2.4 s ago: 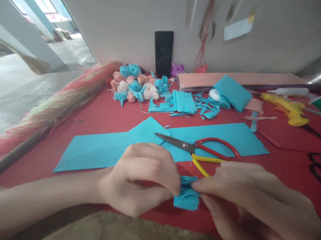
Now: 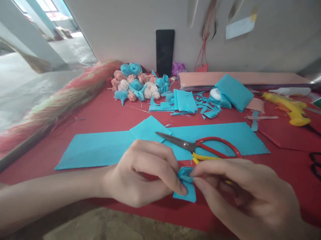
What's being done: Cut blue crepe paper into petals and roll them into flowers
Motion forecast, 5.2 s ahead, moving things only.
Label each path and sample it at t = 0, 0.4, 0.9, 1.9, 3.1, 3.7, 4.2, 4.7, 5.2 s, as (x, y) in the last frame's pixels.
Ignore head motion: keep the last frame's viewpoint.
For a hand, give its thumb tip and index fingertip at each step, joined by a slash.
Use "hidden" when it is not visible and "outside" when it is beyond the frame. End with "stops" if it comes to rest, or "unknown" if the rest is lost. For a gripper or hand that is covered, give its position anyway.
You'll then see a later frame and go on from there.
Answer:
small folded blue crepe paper: (186, 185) (186, 181) (180, 174) (182, 175) (183, 172) (184, 173) (185, 175) stops
left hand: (181, 180)/(181, 204) (177, 172)/(191, 195) (181, 176)/(184, 176) (178, 178)/(188, 182) (180, 180)/(175, 188) (183, 184)/(173, 192) (182, 187)/(174, 194) (179, 184)/(183, 196) (176, 176)/(185, 199)
right hand: (198, 179)/(196, 183) (197, 169)/(190, 176) (188, 175)/(186, 174) (188, 176)/(189, 176) (200, 173)/(198, 180) (199, 178)/(200, 185) (199, 176)/(196, 184) (200, 178)/(197, 184) (195, 180)/(197, 185)

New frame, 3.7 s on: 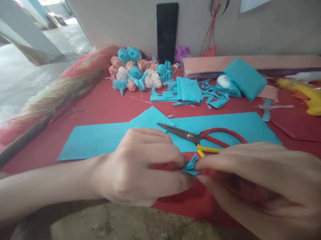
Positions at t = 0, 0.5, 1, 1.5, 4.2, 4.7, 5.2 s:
small folded blue crepe paper: (191, 167) (191, 169) (191, 169) (191, 170) (132, 75) (150, 99) (148, 99)
scissors with red and yellow handles: (194, 138) (194, 138) (194, 138) (194, 138) hidden hidden (223, 144)
left hand: (189, 178)/(178, 187) (188, 181)/(179, 189) (184, 178)/(189, 191) (181, 170)/(192, 196) (138, 87)/(124, 78) (149, 107)/(144, 101) (147, 107)/(144, 100)

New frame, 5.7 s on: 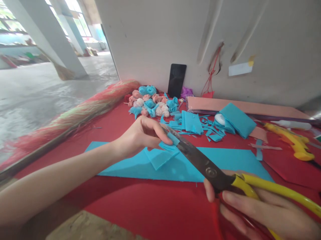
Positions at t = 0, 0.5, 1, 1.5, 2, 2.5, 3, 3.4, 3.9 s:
small folded blue crepe paper: (170, 143) (177, 161) (193, 189) (198, 204) (198, 203) (198, 203) (196, 205) (195, 205) (194, 201)
scissors with red and yellow handles: (217, 177) (205, 166) (206, 170) stops
left hand: (168, 146)/(169, 145) (170, 160)/(182, 170) (191, 190)/(185, 208) (192, 215)/(183, 217) (191, 214)/(182, 217) (189, 198)/(190, 221) (192, 192)/(201, 214) (188, 187)/(203, 212) (194, 194)/(199, 205)
right hand: (212, 190)/(202, 200) (212, 173)/(207, 170) (227, 195)/(218, 198) (221, 208)/(225, 205) (225, 203)/(223, 209) (207, 199)/(217, 207) (207, 199)/(216, 206) (203, 199)/(212, 199) (197, 200)/(196, 191)

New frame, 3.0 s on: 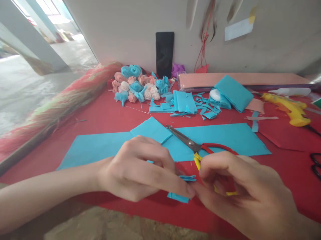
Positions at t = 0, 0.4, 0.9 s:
left hand: (175, 176)/(186, 198) (172, 170)/(188, 197) (179, 176)/(185, 188)
right hand: (195, 179)/(205, 186) (191, 180)/(201, 179) (185, 181)/(185, 172)

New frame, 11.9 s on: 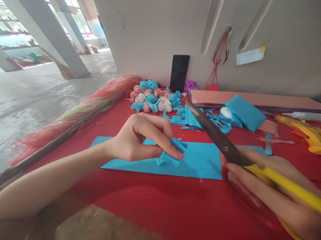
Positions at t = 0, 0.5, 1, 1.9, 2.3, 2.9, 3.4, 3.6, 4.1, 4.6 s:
small folded blue crepe paper: (172, 151) (193, 177) (201, 189) (206, 193) (204, 194) (205, 196) (204, 195) (204, 195) (205, 197) (206, 197)
scissors with red and yellow handles: (235, 157) (208, 160) (215, 160) stops
left hand: (168, 152)/(188, 162) (184, 180)/(195, 191) (193, 196)/(202, 208) (198, 192)/(200, 213) (204, 191)/(204, 204) (197, 194)/(200, 211) (197, 190)/(201, 211) (196, 189)/(201, 212) (196, 192)/(201, 216) (197, 188)/(200, 211)
right hand: (223, 166)/(216, 164) (220, 167)/(212, 157) (231, 208)/(219, 200) (234, 203)/(208, 205) (231, 204)/(209, 205) (224, 199)/(216, 197) (213, 194)/(212, 196) (212, 192)/(212, 199) (211, 188)/(209, 201) (213, 185)/(215, 206)

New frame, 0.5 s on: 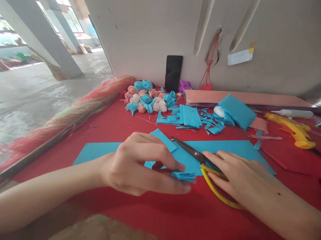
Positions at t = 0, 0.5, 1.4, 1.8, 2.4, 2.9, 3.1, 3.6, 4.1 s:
small folded blue crepe paper: (184, 177) (191, 187) (196, 191) (194, 193) (195, 195) (194, 193) (194, 194) (196, 195) (197, 195)
left hand: (175, 180)/(185, 190) (184, 195)/(192, 206) (188, 191)/(190, 212) (193, 189)/(194, 202) (187, 193)/(190, 209) (187, 188)/(192, 210) (186, 188)/(192, 210) (187, 191)/(192, 214) (188, 186)/(191, 209)
right hand: (213, 164)/(205, 155) (220, 205)/(208, 197) (220, 200)/(199, 203) (220, 201)/(199, 203) (213, 196)/(205, 195) (204, 192)/(202, 194) (203, 190)/(202, 197) (202, 186)/(200, 199) (204, 183)/(205, 204)

